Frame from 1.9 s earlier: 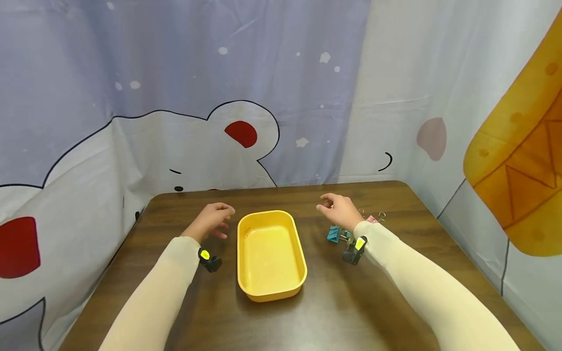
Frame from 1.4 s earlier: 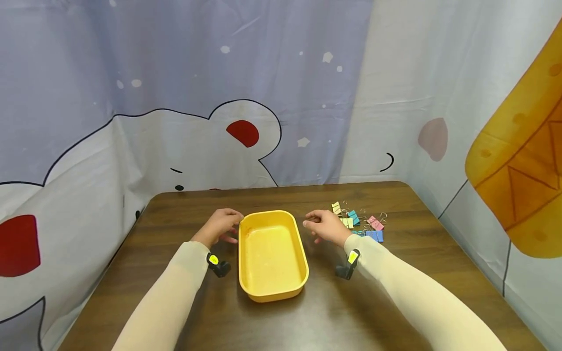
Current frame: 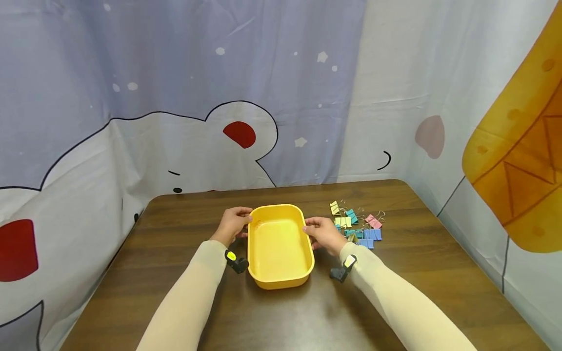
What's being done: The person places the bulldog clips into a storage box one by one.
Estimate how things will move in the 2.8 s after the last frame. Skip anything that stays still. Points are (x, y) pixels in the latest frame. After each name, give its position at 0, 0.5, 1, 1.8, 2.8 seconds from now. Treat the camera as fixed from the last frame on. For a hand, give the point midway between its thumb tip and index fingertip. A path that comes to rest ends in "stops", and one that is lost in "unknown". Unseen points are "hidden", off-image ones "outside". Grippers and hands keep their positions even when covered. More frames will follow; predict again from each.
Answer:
yellow plastic storage box: (280, 246) (288, 237) (289, 236) (293, 231) (294, 232)
left hand: (253, 213) (261, 208) (263, 207) (266, 223) (265, 225)
right hand: (302, 224) (309, 218) (311, 217) (315, 214) (327, 197)

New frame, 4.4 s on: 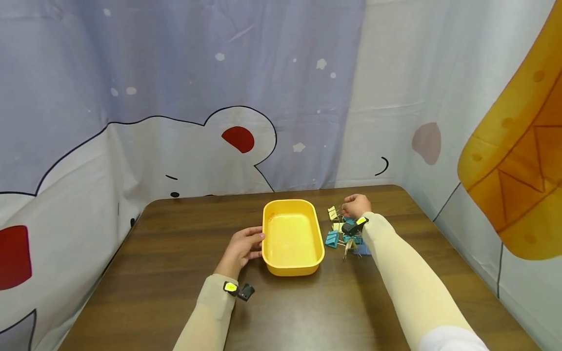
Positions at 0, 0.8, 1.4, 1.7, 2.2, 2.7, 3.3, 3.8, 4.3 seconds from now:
yellow bulldog clip: (333, 214) (332, 211) (323, 201) (316, 200) (307, 203) (300, 209) (301, 218) (301, 221) (300, 226)
right hand: (342, 204) (340, 203) (332, 191) (323, 190) (312, 190) (304, 196) (303, 205) stops

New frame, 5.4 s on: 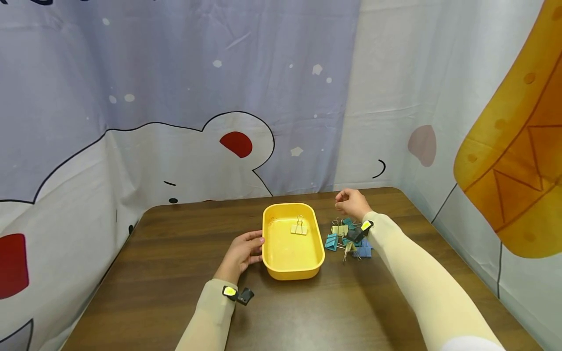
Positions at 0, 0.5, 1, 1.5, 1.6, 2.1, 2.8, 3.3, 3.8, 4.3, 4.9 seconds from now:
yellow bulldog clip: (340, 230) (340, 230) (340, 230) (340, 230) (340, 230) (339, 230) (337, 221) (329, 214) (319, 216) (309, 222) (303, 230)
right hand: (335, 203) (339, 208) (339, 214) (339, 215) (338, 216) (338, 216) (339, 209) (332, 202) (321, 202) (309, 207) (304, 216)

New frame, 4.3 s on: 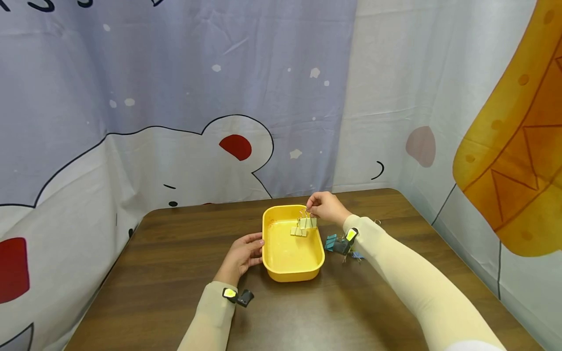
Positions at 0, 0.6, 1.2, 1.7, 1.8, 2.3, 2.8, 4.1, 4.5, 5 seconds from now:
yellow bulldog clip: (308, 223) (303, 231) (302, 233) (302, 234) stops
right hand: (309, 209) (303, 217) (301, 220) (300, 220) (301, 220) (302, 217) (321, 204) (356, 208) (356, 214) (355, 217)

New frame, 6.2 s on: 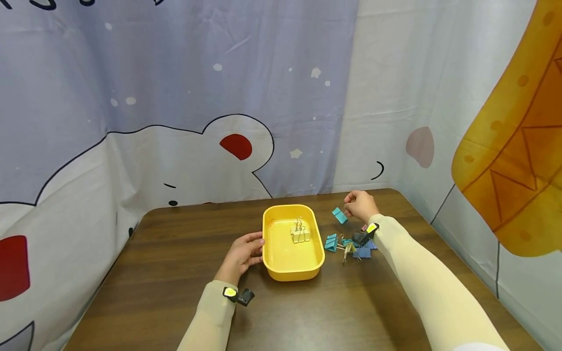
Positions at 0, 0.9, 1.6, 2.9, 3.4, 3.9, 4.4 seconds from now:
teal bulldog clip: (340, 215) (319, 214) (306, 223) (304, 238) (298, 254) stops
right hand: (344, 204) (321, 201) (307, 209) (304, 224) (305, 224) (315, 218) (346, 210)

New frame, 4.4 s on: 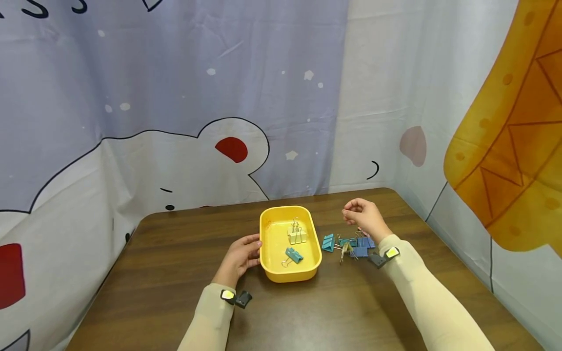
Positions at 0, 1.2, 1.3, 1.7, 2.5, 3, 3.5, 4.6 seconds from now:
pink bulldog clip: (366, 230) (366, 230) (366, 230) (366, 230) (366, 230) (371, 228) (376, 226) (352, 217)
right hand: (342, 210) (381, 219) (380, 220) (378, 220) (373, 219) (379, 219) (387, 220) (364, 211)

